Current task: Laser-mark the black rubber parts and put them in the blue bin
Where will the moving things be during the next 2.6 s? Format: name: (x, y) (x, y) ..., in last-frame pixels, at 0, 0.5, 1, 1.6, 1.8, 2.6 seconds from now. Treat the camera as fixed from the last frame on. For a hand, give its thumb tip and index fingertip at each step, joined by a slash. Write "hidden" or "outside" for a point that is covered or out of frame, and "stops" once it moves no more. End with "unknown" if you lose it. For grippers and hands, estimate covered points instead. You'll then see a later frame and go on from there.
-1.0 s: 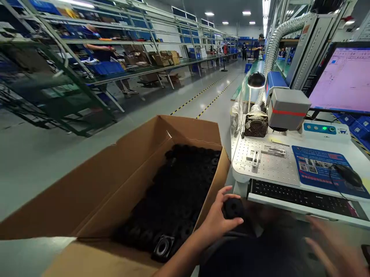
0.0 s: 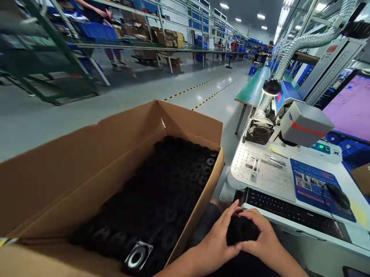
black rubber part: (241, 230) (269, 168) (266, 163) stops
left hand: (241, 247)/(237, 202) (185, 199)/(180, 199) (186, 196)/(185, 199) (187, 197)/(187, 200) (188, 197)/(188, 200) (192, 199)/(190, 199)
right hand: (238, 249)/(239, 217) (267, 169)/(271, 161) (263, 165)/(269, 156) (264, 167)/(267, 168) (263, 167)/(267, 168) (275, 212)/(270, 203)

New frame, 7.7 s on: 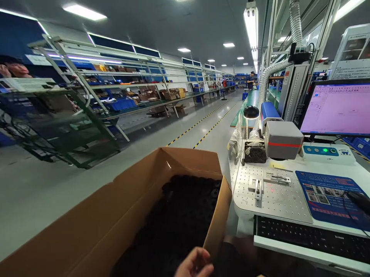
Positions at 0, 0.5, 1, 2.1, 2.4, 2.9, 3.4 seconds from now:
black rubber part: hidden (286, 196) (272, 184) stops

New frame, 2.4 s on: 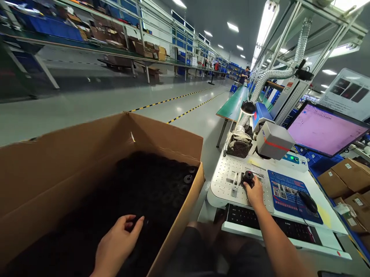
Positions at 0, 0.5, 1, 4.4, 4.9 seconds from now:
black rubber part: (248, 178) (249, 179) (249, 179) outside outside
right hand: (245, 183)/(253, 176) (265, 222)/(264, 211) (260, 232)/(257, 218) unknown

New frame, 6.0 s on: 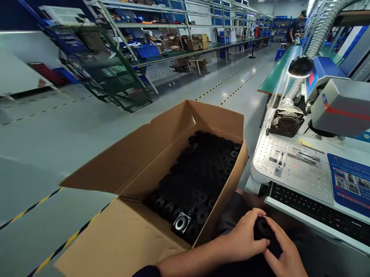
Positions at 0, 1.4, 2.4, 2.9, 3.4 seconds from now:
black rubber part: (265, 232) (293, 156) stops
left hand: (267, 247)/(266, 217) (225, 193)/(222, 182) (227, 193)/(223, 183) unknown
right hand: (265, 246)/(265, 221) (291, 160)/(297, 150) (291, 162)/(298, 157) (293, 162)/(299, 155) (310, 209)/(307, 196)

